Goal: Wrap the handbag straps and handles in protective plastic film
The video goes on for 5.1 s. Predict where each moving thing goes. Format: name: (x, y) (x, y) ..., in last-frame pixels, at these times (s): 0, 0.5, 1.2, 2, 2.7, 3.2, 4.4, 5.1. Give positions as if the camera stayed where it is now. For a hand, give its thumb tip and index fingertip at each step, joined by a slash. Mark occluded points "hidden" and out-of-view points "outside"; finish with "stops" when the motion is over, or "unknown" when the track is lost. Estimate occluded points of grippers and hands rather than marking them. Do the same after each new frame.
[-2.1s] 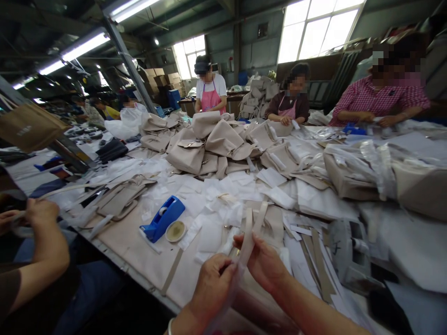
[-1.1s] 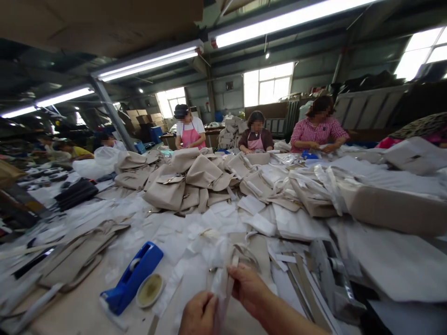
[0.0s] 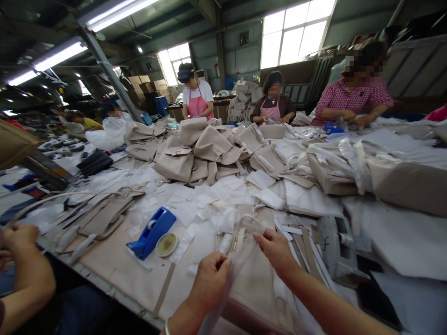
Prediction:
beige handbag with straps: (250, 279) (253, 283) (243, 297) (252, 286) (255, 271) (254, 276) (250, 280) (248, 281)
clear plastic film sleeve: (220, 296) (225, 300) (208, 301) (224, 298) (228, 283) stops
left hand: (229, 259)/(231, 270) (234, 263)/(236, 273) (225, 250)/(223, 263) (234, 255)/(234, 268) (240, 242)/(238, 254) (242, 246)/(239, 252) (241, 247)/(237, 246) (243, 246)/(238, 243)
right hand: (252, 236)/(257, 247) (250, 236)/(256, 250) (234, 244)/(241, 253) (246, 240)/(249, 254) (251, 239)/(252, 245) (249, 251)/(250, 250) (249, 251)/(252, 256) (250, 249)/(249, 255)

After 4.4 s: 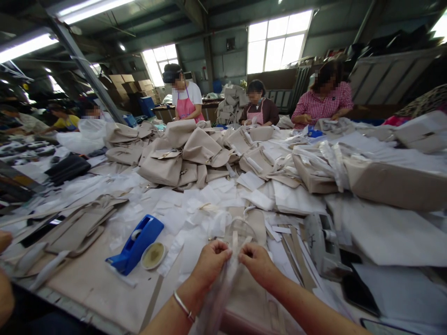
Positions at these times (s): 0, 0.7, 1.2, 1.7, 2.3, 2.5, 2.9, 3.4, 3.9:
clear plastic film sleeve: (221, 290) (223, 290) (226, 288) (230, 284) (230, 281) (230, 281) (230, 279) (231, 277) (230, 275)
left hand: (233, 253)/(229, 252) (236, 251)/(230, 248) (230, 253)/(235, 249) (231, 253)/(235, 253) (229, 250)/(232, 249) (231, 250)/(232, 249) (232, 251)/(233, 249) (234, 247)/(235, 245) (237, 237)/(237, 237)
right hand: (241, 256)/(244, 261) (242, 254)/(241, 260) (246, 255)/(244, 253) (252, 255)/(250, 257) (250, 253)/(250, 251) (250, 252)/(251, 252) (251, 247)/(251, 247) (252, 241)/(252, 241) (252, 237)/(251, 239)

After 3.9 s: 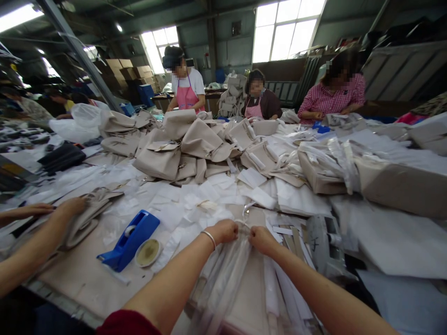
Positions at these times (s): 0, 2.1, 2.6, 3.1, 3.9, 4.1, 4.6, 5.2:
beige handbag with straps: (239, 284) (242, 315) (255, 328) outside outside outside outside outside
clear plastic film sleeve: (228, 279) (229, 301) (232, 285) (242, 309) (229, 296) (225, 281) (226, 259) (222, 272)
left hand: (236, 239)/(236, 238) (241, 239)/(240, 248) unknown
right hand: (252, 239)/(251, 241) (223, 272)/(218, 268) (248, 245)/(231, 252) (251, 326)/(234, 269) (227, 239)/(227, 227) (221, 236)/(222, 224) (229, 227)/(226, 223) (220, 272)/(230, 290)

